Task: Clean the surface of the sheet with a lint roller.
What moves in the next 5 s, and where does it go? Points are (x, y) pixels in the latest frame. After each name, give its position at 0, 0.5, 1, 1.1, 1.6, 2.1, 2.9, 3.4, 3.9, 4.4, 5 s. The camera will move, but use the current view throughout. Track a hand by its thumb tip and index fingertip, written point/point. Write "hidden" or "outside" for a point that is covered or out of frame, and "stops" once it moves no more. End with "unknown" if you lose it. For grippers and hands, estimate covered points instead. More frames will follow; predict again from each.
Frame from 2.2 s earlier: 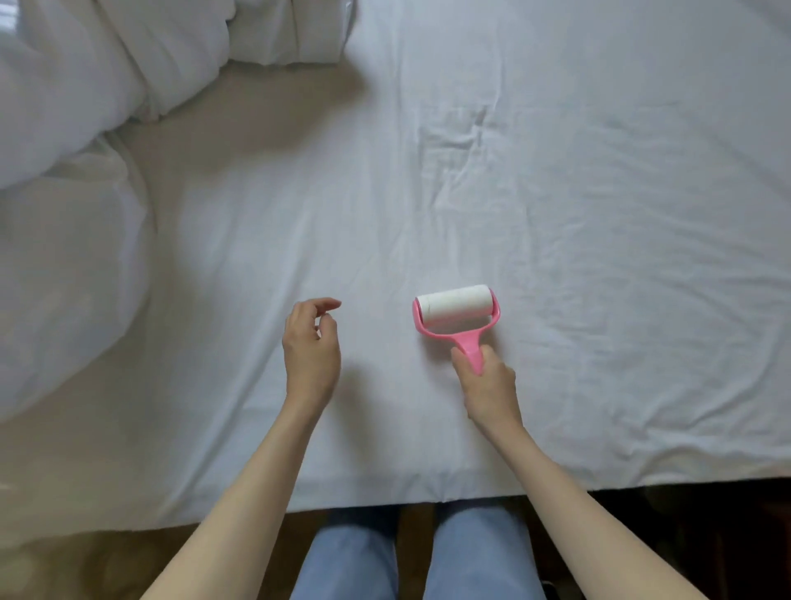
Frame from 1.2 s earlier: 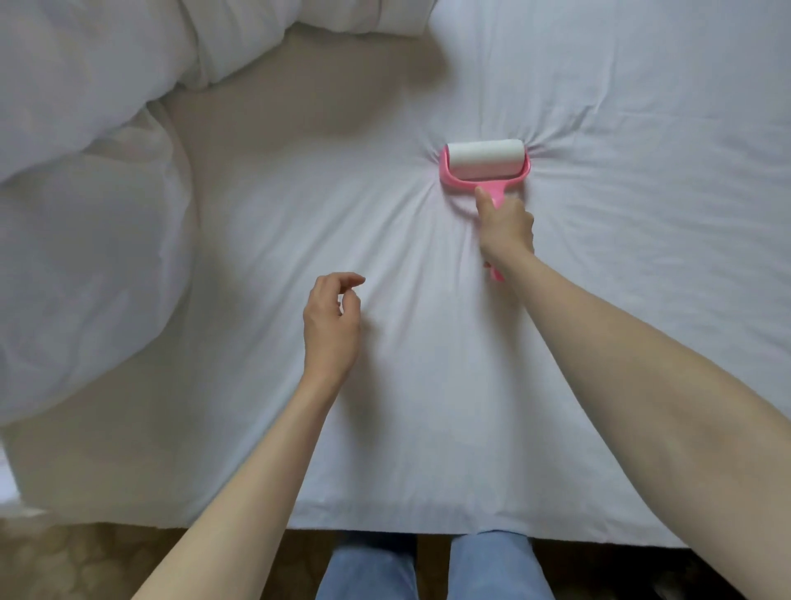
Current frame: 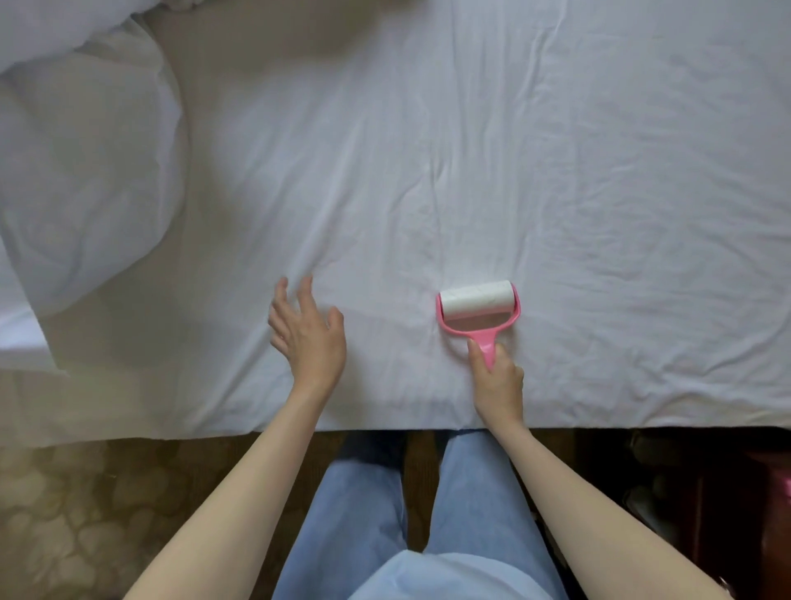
pink lint roller: (481, 320) (391, 263) (335, 107) (325, 81) (354, 158) (413, 279) (589, 264) (580, 236) (589, 131) (592, 102) (587, 288)
left hand: (328, 310)/(304, 277) (316, 297)/(261, 265) (314, 266)/(239, 207) (315, 265)/(237, 203) (314, 263)/(233, 200) (282, 258)/(256, 227) (445, 242)/(438, 212) (450, 183)/(434, 156) (454, 179)/(426, 153) (455, 182)/(428, 154) (475, 240)/(456, 205)
right hand: (473, 342)/(481, 370) (392, 284)/(407, 295) (333, 121)/(353, 139) (323, 97)/(345, 118) (353, 177)/(368, 200) (413, 301)/(422, 326) (579, 275)/(580, 308) (564, 262)/(579, 272) (570, 163)/(576, 172) (572, 133)/(576, 142) (576, 318)/(587, 328)

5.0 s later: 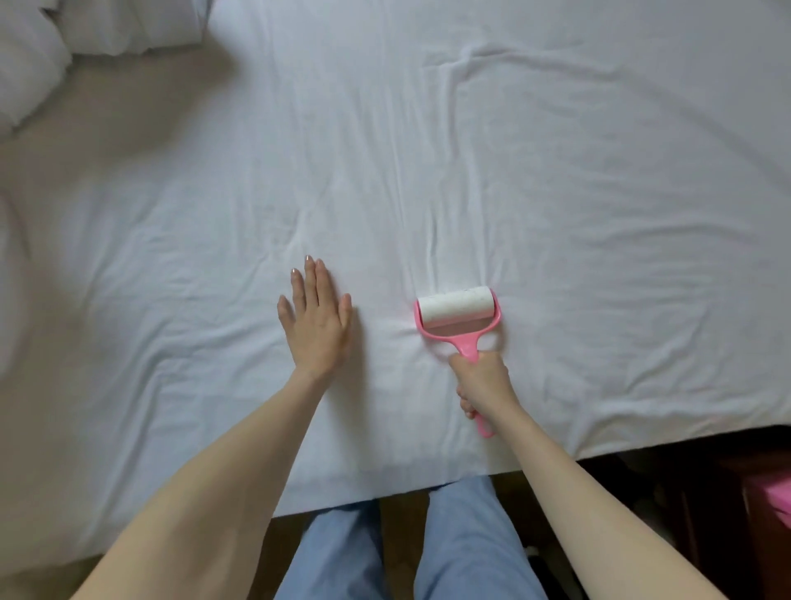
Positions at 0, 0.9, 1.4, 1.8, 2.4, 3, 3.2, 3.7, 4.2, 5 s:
pink lint roller: (461, 328) (419, 137) (385, 30) (388, 50) (439, 286) (407, 225) (375, 167) (293, 67) (286, 52) outside
left hand: (340, 298)/(313, 266) (288, 197)/(266, 170) (261, 109)/(232, 84) (260, 111)/(234, 84) (285, 246)/(269, 217) (284, 252)/(270, 219) (265, 197)/(251, 163) (241, 132)/(226, 97) (245, 139)/(227, 101) (246, 142)/(229, 106)
right hand: (457, 363)/(465, 374) (418, 170)/(421, 174) (388, 67)/(390, 67) (386, 91)/(388, 89) (437, 325)/(443, 330) (413, 263)/(416, 270) (395, 201)/(394, 201) (317, 104)/(311, 103) (290, 84)/(311, 79) outside

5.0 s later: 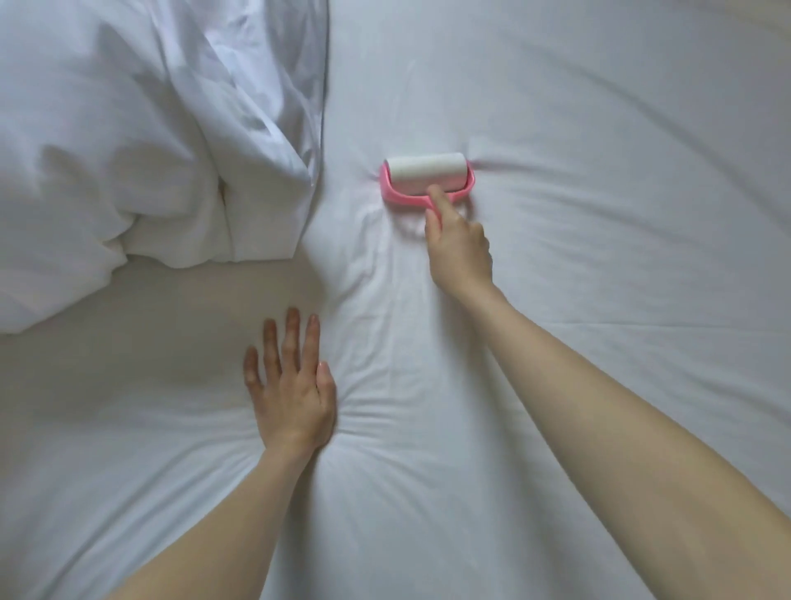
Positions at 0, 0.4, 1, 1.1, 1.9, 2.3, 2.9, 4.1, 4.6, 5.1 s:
pink lint roller: (429, 194) (397, 60) (415, 124) (420, 144) (521, 545) outside outside (600, 236) (579, 121) (625, 302)
left hand: (316, 367)/(303, 318) (319, 369)/(307, 319) (319, 371)/(306, 318) (319, 371)/(307, 320) (375, 573)/(384, 521) outside outside (471, 372)/(451, 334) (467, 376)/(450, 334) (473, 375)/(453, 335)
right hand: (433, 210)/(431, 190) (402, 75)/(397, 72) (419, 141)/(414, 128) (424, 161)/(421, 143) (522, 583)/(517, 533) outside outside (601, 252)/(592, 230) (582, 143)/(573, 121) (623, 326)/(616, 294)

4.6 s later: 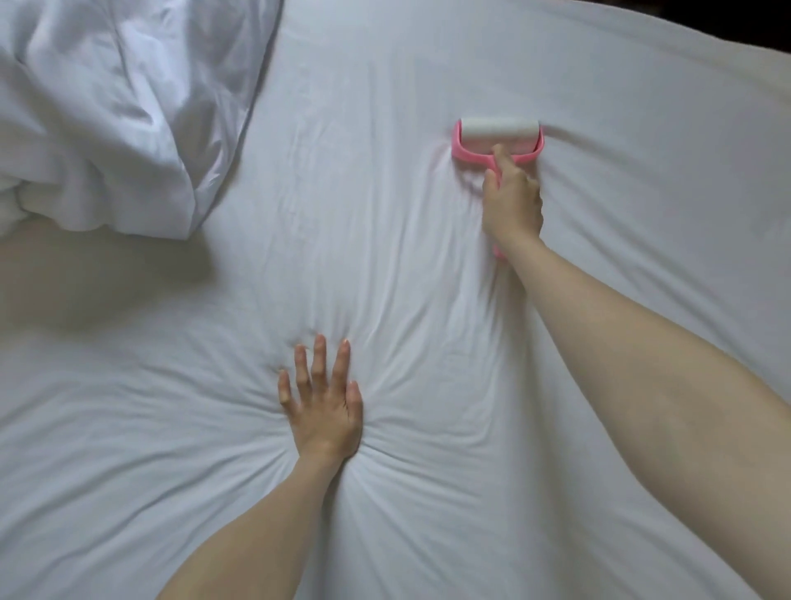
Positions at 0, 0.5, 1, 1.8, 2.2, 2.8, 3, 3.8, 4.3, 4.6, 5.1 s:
pink lint roller: (498, 152) (506, 343) outside outside outside outside outside (663, 316) (653, 174) (649, 134) (652, 98)
left hand: (347, 384)/(337, 340) (350, 384)/(340, 342) (379, 486)/(376, 438) outside outside outside outside/(462, 582) (523, 330)/(524, 289) (519, 290)/(510, 251) (517, 292)/(508, 253) (515, 296)/(505, 255)
right hand: (495, 174)/(497, 151) (497, 366)/(502, 333) outside outside outside outside outside (657, 330)/(659, 352) (651, 187)/(646, 209) (649, 149)/(642, 169) (655, 110)/(651, 123)

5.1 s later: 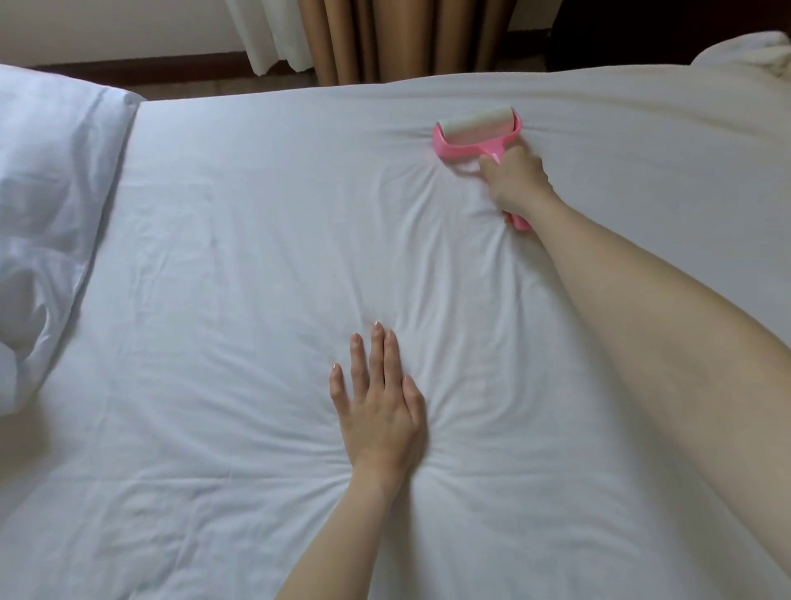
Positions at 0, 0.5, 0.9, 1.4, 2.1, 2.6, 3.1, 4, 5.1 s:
pink lint roller: (483, 144) (477, 137) (498, 186) (547, 317) outside outside outside outside (656, 292)
left hand: (399, 382)/(381, 337) (400, 382)/(381, 336) (401, 381)/(383, 337) (405, 413)/(389, 353) outside outside outside outside (571, 348)/(554, 300)
right hand: (488, 155)/(498, 165) (481, 150)/(492, 161) (502, 202)/(512, 217) (547, 337)/(564, 344) outside outside outside outside (658, 323)/(670, 339)

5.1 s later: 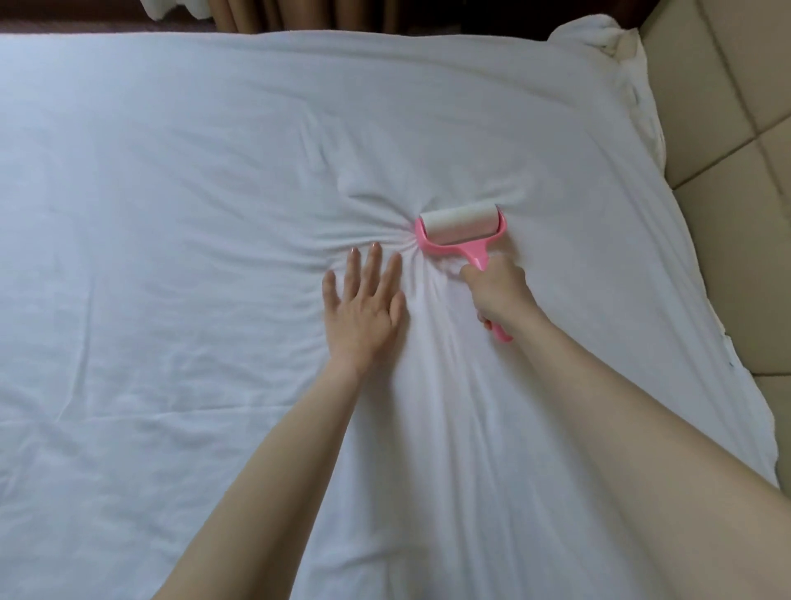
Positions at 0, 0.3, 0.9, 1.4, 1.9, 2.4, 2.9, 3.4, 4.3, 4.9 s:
pink lint roller: (466, 242) (440, 165) (407, 81) (415, 100) (404, 78) (446, 187) (515, 390) outside outside outside
left hand: (395, 293)/(390, 252) (388, 243)/(380, 205) (389, 242)/(378, 204) (390, 242)/(380, 205) (389, 243)/(378, 207) (386, 272)/(378, 233) (372, 472)/(364, 420) outside outside outside
right hand: (467, 270)/(477, 284) (440, 191)/(448, 201) (415, 107)/(418, 116) (422, 122)/(423, 131) (413, 105)/(415, 111) (451, 211)/(456, 220) (515, 421)/(526, 442) outside outside outside

